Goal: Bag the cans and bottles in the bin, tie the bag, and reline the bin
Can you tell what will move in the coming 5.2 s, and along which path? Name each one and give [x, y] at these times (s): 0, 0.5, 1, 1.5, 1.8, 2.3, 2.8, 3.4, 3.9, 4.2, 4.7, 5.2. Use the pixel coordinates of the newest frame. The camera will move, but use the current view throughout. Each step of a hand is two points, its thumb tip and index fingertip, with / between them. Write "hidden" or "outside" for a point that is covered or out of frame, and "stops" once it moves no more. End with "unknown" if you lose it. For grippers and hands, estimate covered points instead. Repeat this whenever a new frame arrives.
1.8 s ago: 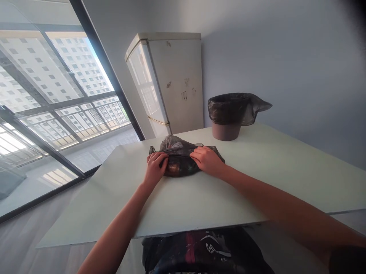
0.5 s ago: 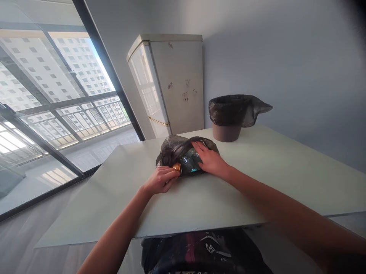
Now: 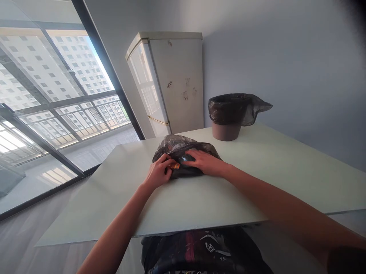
clear bottle with teal cap: [185, 158] [186, 155] [187, 154] [192, 146] [197, 150] [171, 150] [142, 144] [134, 147] [133, 149] stops
clear bottle with teal cap: hidden hidden hidden [199, 161] [199, 161] [198, 160] [197, 159] [196, 161] [199, 147] [198, 149] [185, 149] [186, 149]
left hand: [168, 168]/[177, 164] [172, 174]/[179, 161] [168, 175]/[181, 163] [177, 170]/[181, 158] [181, 173]/[176, 152] [175, 165]/[165, 152] [154, 154]/[144, 153] [143, 156]/[133, 155] stops
right hand: [197, 162]/[183, 164] [196, 163]/[186, 164] [197, 156]/[188, 157] [199, 149]/[198, 140] [214, 141]/[214, 133] [195, 159]/[188, 141] [206, 154]/[196, 156] [202, 160]/[190, 156] [199, 146]/[200, 141] [195, 149]/[200, 144] [196, 167]/[197, 160] [189, 165]/[188, 154]

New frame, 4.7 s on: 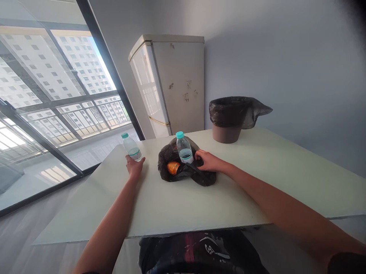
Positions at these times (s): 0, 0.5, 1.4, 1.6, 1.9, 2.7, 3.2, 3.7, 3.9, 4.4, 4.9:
black plastic trash bag: [186, 167] [186, 167] [186, 167] [186, 167] [185, 157] [189, 156] [191, 158] [195, 169] [204, 165] [201, 157] [190, 166]
clear bottle with teal cap: [185, 150] [186, 150] [184, 157] [154, 161] [109, 170] [105, 179] stops
orange soda can: [174, 167] [174, 167] [174, 167] [174, 167] [174, 167] [175, 169] [178, 169] [191, 144] [162, 151] [154, 153] [153, 154]
left hand: [144, 157]/[133, 155] [144, 158]/[133, 155] [185, 172]/[176, 151] [167, 169]/[157, 159] [126, 169]/[106, 166] [147, 162]/[148, 163] [171, 158]/[171, 157] [177, 162]/[176, 163] [186, 174]/[189, 165] [190, 176]/[189, 160] [176, 160]/[175, 162]
right hand: [196, 168]/[197, 162] [188, 167]/[188, 155] [181, 177]/[180, 160] [179, 176]/[177, 166] [192, 164]/[185, 168] [178, 174]/[173, 163] [178, 175]/[175, 165] [195, 143]/[199, 130] [163, 153]/[166, 138] [151, 153]/[154, 143] [173, 151]/[178, 158]

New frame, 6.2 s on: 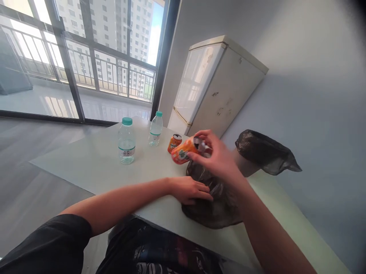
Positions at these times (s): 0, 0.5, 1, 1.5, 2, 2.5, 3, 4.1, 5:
black plastic trash bag: [213, 198] [215, 209] [216, 205] [209, 205] [201, 211] [198, 215] [197, 172] [201, 177] [209, 176]
orange soda can: [188, 150] [163, 165] stops
left hand: [196, 200]/[212, 201] [199, 221]/[214, 223] [209, 200]/[206, 203] [207, 172]/[200, 152] [208, 182]/[208, 158] [206, 177]/[200, 177] [208, 173]/[204, 182] [201, 162]/[209, 191] [196, 194]/[196, 190]
right hand: [190, 153]/[195, 139] [159, 167]/[163, 152] [208, 148]/[207, 148] [206, 164]/[204, 160] [204, 164]/[199, 162] [193, 165]/[194, 169] [208, 154]/[205, 138] [210, 168]/[211, 169] [221, 151]/[220, 163]

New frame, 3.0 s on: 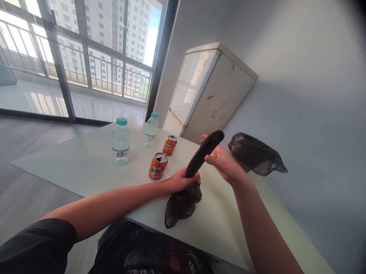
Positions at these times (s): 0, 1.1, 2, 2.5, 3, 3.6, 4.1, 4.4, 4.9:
black plastic trash bag: [192, 174] [195, 179] [203, 177] [202, 179] [196, 182] [203, 158] [203, 162] [194, 171] [199, 166]
left hand: [203, 175]/[199, 183] [196, 164]/[203, 192] [190, 195]/[190, 191] [190, 194]/[194, 193] [207, 189]/[194, 194] [198, 167]/[189, 173] [199, 173]/[191, 178] [195, 177]/[193, 179] [197, 172]/[195, 178]
right hand: [203, 155]/[200, 140] [204, 169]/[205, 170] [215, 153]/[214, 164] [217, 155]/[218, 170] [201, 158]/[208, 175] [213, 162]/[204, 156] [198, 159]/[193, 160] [202, 171]/[194, 162] [203, 163]/[200, 153]

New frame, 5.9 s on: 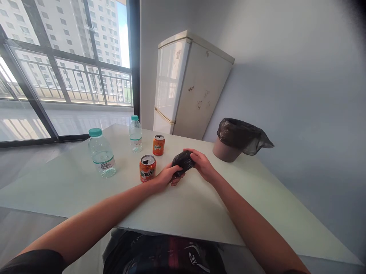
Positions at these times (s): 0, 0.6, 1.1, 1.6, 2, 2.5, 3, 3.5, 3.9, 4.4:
black plastic trash bag: [183, 161] [185, 158] [181, 164] [181, 166] [182, 167] [182, 167] [182, 165] [184, 163] [185, 161] [204, 159]
left hand: [183, 169]/[181, 171] [181, 160]/[180, 166] [185, 163]/[182, 170] [185, 164]/[182, 171] [184, 167]/[181, 172] [183, 166]/[178, 171] [182, 164]/[177, 170] [181, 162]/[176, 169] [179, 163]/[176, 170] [181, 167]/[181, 172]
right hand: [191, 154]/[185, 149] [195, 152]/[193, 150] [183, 167]/[175, 156] [183, 165]/[177, 159] [181, 168]/[180, 166] [183, 167]/[183, 168] [185, 166]/[183, 166] [193, 163]/[190, 163] [193, 158]/[193, 161] [217, 160]/[215, 161]

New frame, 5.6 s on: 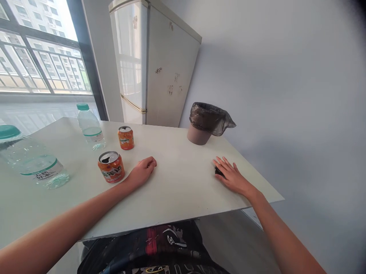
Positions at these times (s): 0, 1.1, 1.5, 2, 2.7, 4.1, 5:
black plastic trash bag: [220, 170] [238, 182] [238, 182] [238, 182] [238, 182] [238, 182] hidden
left hand: [155, 162]/[154, 168] [162, 167]/[148, 173] [162, 169]/[149, 176] [167, 186]/[159, 192] [165, 195]/[150, 198] [161, 180]/[143, 184] [160, 190]/[145, 187]
right hand: [216, 175]/[213, 160] [170, 165]/[175, 172] [159, 174]/[159, 176] [157, 172]/[159, 178] [152, 172]/[141, 161] [149, 181]/[141, 167] [151, 177]/[141, 168]

